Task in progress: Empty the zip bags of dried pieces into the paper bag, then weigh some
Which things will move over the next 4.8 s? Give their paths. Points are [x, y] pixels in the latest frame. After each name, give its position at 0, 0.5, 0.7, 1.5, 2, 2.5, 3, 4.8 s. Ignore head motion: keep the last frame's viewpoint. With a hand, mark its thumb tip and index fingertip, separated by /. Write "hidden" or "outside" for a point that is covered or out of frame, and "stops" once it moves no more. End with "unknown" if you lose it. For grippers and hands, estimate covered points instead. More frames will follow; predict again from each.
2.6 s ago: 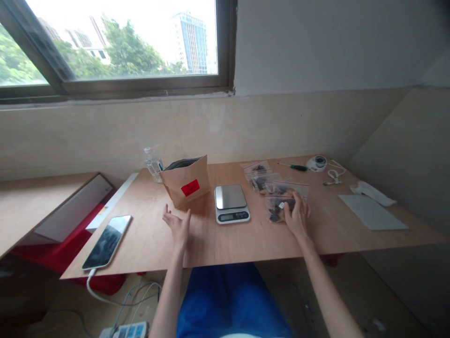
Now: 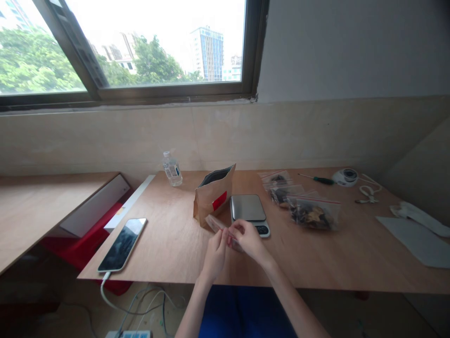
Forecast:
clear zip bag: [226, 234] [238, 230] [237, 228] [221, 219] [223, 218] [227, 221] [228, 220] [220, 222]
pinch of dark dried pieces: hidden hidden hidden hidden hidden [232, 217] [239, 192] hidden
left hand: [227, 228]/[229, 243] [224, 247]/[232, 260] [227, 243]/[224, 229] [229, 229]/[219, 212] [227, 229]/[223, 216] [230, 231]/[228, 222] stops
right hand: [227, 226]/[231, 232] [248, 204]/[249, 210] [243, 203]/[244, 210] [227, 227]/[215, 225] [229, 227]/[223, 230] [231, 225]/[226, 226] [232, 188]/[229, 188] [226, 233]/[216, 219]

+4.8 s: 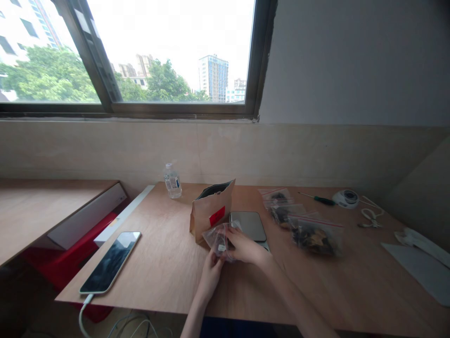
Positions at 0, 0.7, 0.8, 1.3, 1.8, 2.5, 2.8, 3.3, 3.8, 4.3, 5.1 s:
pinch of dark dried pieces: hidden [230, 240] [233, 236] [243, 185] [215, 193] hidden hidden hidden hidden hidden hidden
bunch of tan and dark dried pieces: hidden hidden hidden hidden hidden hidden hidden hidden hidden [245, 230] [211, 189]
left hand: [226, 253]/[226, 245] [227, 253]/[227, 247] [226, 253]/[227, 246] [227, 252]/[228, 245] [227, 252]/[228, 244] [225, 251]/[225, 238] [228, 254]/[228, 241] [225, 254]/[221, 254] [224, 253]/[221, 256] [222, 252]/[220, 253] [222, 251]/[221, 251]
right hand: [224, 254]/[215, 237] [229, 245]/[220, 246] [230, 242]/[221, 240] [237, 189]/[235, 180] [215, 198]/[209, 193] [228, 243]/[220, 231] [227, 241]/[221, 232] [222, 256]/[218, 246] [226, 248]/[223, 245] [240, 227]/[239, 222] [214, 187]/[205, 191]

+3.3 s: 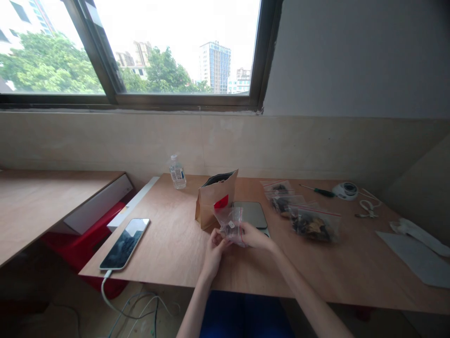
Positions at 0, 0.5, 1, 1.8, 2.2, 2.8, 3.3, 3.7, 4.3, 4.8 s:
clear zip bag: [230, 224] [229, 227] [229, 227] [230, 226] [230, 227] [233, 224] [233, 224] [234, 224] [236, 226] [238, 230]
bunch of tan and dark dried pieces: hidden hidden [247, 217] [216, 178] hidden hidden hidden hidden hidden hidden
small brown dried piece: hidden hidden hidden [275, 255] [275, 255] [275, 255] [275, 244] [225, 168] hidden hidden
right hand: [226, 238]/[222, 231] [230, 232]/[226, 230] [244, 213]/[241, 210] [219, 177]/[210, 180] [216, 167]/[207, 165] [274, 243]/[272, 244] [277, 245]/[272, 241] [229, 168]/[224, 167] [238, 227]/[236, 229] [235, 233]/[234, 230]

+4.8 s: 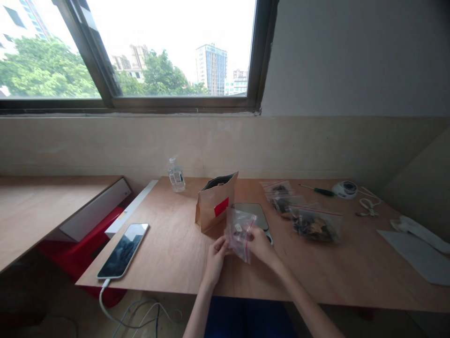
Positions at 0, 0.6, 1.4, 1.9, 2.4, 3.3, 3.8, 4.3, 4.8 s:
clear zip bag: [240, 233] [236, 233] [243, 244] [223, 262] [185, 254] [178, 253] stops
clear zip bag: [316, 224] [316, 224] [316, 224] [316, 224] [316, 224] [318, 227] [317, 229] [255, 255] [250, 257]
left hand: [229, 240]/[235, 238] [225, 239]/[229, 241] [227, 258]/[229, 247] [213, 245]/[213, 247] [173, 241]/[168, 237] [143, 240]/[120, 240] [157, 240]/[145, 233] [272, 270]/[277, 270] [253, 260]/[264, 271]
right hand: [237, 236]/[236, 233] [216, 178]/[212, 177] [248, 217]/[249, 216] [225, 255]/[225, 257] [250, 264]/[245, 261] [330, 224]/[328, 220] [328, 219]/[330, 223] [274, 252]/[275, 255] [264, 266]/[260, 270]

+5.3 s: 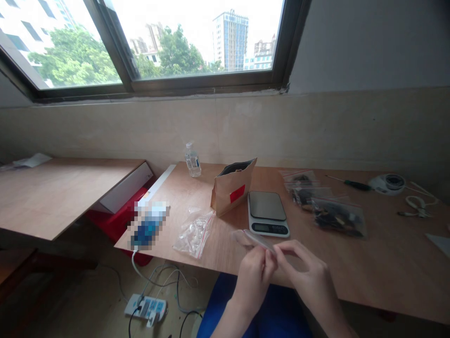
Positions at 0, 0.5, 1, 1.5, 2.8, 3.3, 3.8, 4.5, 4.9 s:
clear zip bag: [258, 245] [300, 252] [297, 256] [294, 256] [266, 253] [244, 228] [233, 219] [236, 219] [241, 223]
smartphone in white case: [150, 225] [150, 225] [149, 226] [148, 234] [152, 241] [150, 245] stops
left hand: [268, 252]/[275, 268] [186, 225]/[168, 217] [158, 227]/[134, 226] [155, 240]/[132, 242] [171, 238]/[161, 232] [230, 230]/[236, 219] [225, 224]/[229, 214] stops
right hand: [280, 249]/[278, 255] [322, 235]/[323, 234] [316, 241]/[318, 239] [310, 241]/[313, 240] [282, 237]/[283, 237] [259, 214]/[260, 211] unknown

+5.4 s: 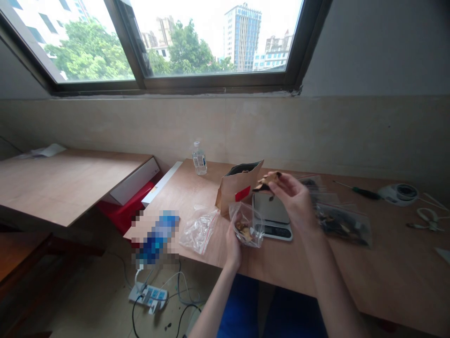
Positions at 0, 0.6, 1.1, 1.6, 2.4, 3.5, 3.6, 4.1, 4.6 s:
clear zip bag: [247, 226] [248, 227] [249, 227] [249, 227] [247, 226] [249, 221] [249, 221] [250, 216] [246, 214]
bunch of tan and dark dried pieces: [266, 182] [241, 166] [238, 169] [239, 172] hidden hidden hidden hidden hidden
tan dried slices: hidden hidden hidden hidden hidden hidden hidden [258, 218] [264, 184]
left hand: [235, 223]/[240, 215] [235, 223]/[241, 217] [235, 223]/[241, 217] [236, 224]/[242, 218] [234, 224]/[242, 217] [244, 228]/[240, 217] [244, 228]/[240, 217] [243, 227]/[244, 228] [241, 226]/[240, 227]
right hand: [268, 184]/[269, 175] [241, 167]/[234, 163] [243, 170]/[233, 169] [243, 172]/[236, 173] [253, 187]/[247, 186] [246, 227]/[246, 222] [246, 227]/[244, 223] [254, 216]/[251, 214] [267, 180]/[265, 174]

